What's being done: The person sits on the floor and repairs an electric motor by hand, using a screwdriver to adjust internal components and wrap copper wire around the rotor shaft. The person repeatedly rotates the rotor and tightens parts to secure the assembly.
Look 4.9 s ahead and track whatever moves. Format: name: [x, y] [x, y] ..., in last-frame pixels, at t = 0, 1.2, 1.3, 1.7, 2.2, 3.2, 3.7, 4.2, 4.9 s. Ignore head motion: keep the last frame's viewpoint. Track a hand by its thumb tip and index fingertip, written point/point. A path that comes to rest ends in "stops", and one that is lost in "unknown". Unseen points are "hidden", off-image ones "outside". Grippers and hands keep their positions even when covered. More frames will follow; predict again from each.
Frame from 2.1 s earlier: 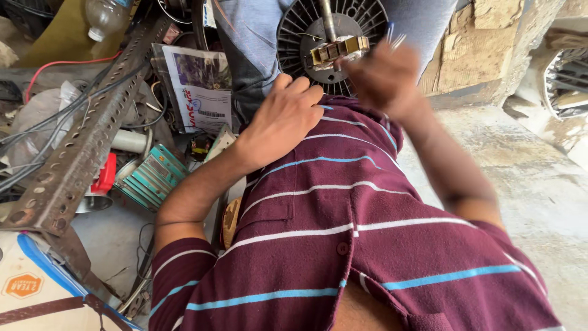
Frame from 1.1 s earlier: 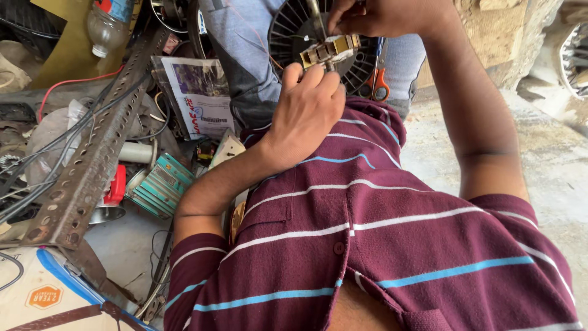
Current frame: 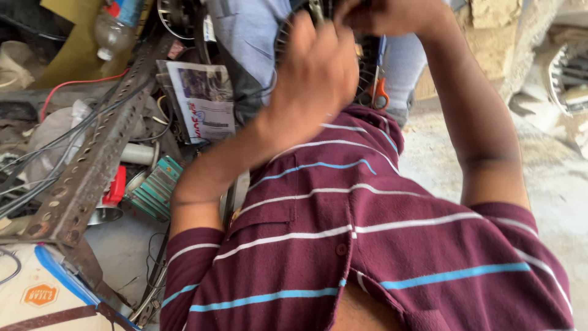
thin copper wire: hidden [285, 88] [289, 84] [317, 56] [315, 58] [314, 62] hidden hidden hidden
left hand: [343, 60]/[335, 65] [333, 121]/[327, 124] [330, 126]/[321, 130] [306, 54]/[295, 55] outside/[344, 7] [318, 26]/[308, 18] [354, 58]/[349, 62] [321, 108]/[313, 110] [358, 64]/[347, 66]
right hand: [352, 30]/[350, 28] [352, 59]/[344, 56] [353, 41]/[346, 41] [336, 95]/[333, 76] [338, 20]/[337, 8] [343, 119]/[338, 94] [344, 48]/[338, 40] [340, 106]/[336, 89] [348, 44]/[344, 39]

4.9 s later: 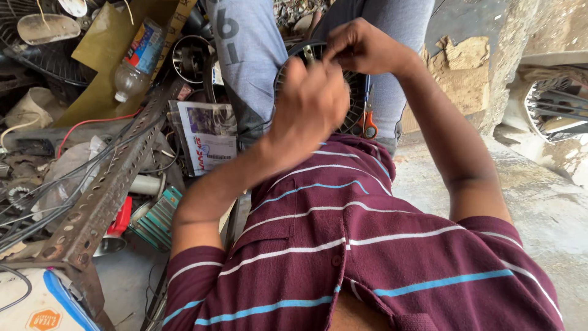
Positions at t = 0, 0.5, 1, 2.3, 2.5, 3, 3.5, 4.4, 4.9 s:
thin copper wire: hidden hidden [316, 74] [288, 92] [282, 95] [300, 85] [318, 74] [300, 78] [306, 70]
left hand: [340, 86]/[332, 89] [304, 105]/[292, 109] [322, 15]/[310, 24] [322, 40]/[320, 43] [328, 125]/[325, 123] [303, 76]/[294, 84] unknown
right hand: [333, 72]/[329, 68] [330, 123]/[326, 105] [315, 56]/[314, 44] [320, 54]/[315, 43] [337, 75]/[331, 71] [327, 120]/[323, 101] [318, 56]/[315, 42] [328, 121]/[323, 97] [327, 116]/[323, 99]

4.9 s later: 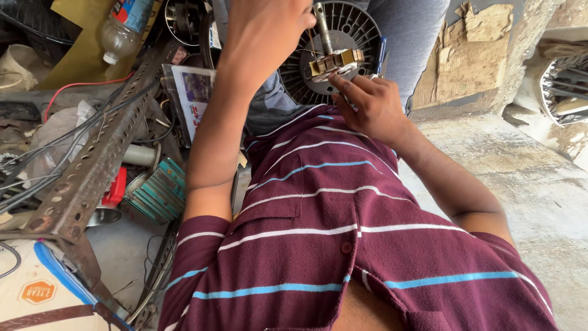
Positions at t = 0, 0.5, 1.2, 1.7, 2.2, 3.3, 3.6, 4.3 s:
motor rotor with metal shaft: [335, 63] [325, 72] [330, 64] [322, 73] [327, 90] [329, 76] [329, 76] [331, 63]
thin copper wire: [311, 44] [319, 54] hidden hidden [305, 42] [313, 44] [322, 57] [300, 53]
left hand: [312, 20]/[296, 19] outside/[310, 15] [310, 54]/[298, 52] unknown
right hand: [331, 97]/[328, 78] [315, 23]/[310, 12] [331, 102]/[328, 77] [338, 78]/[343, 49] [335, 91]/[341, 79] [324, 33]/[321, 36] [322, 45]/[323, 41] [340, 79]/[339, 76]

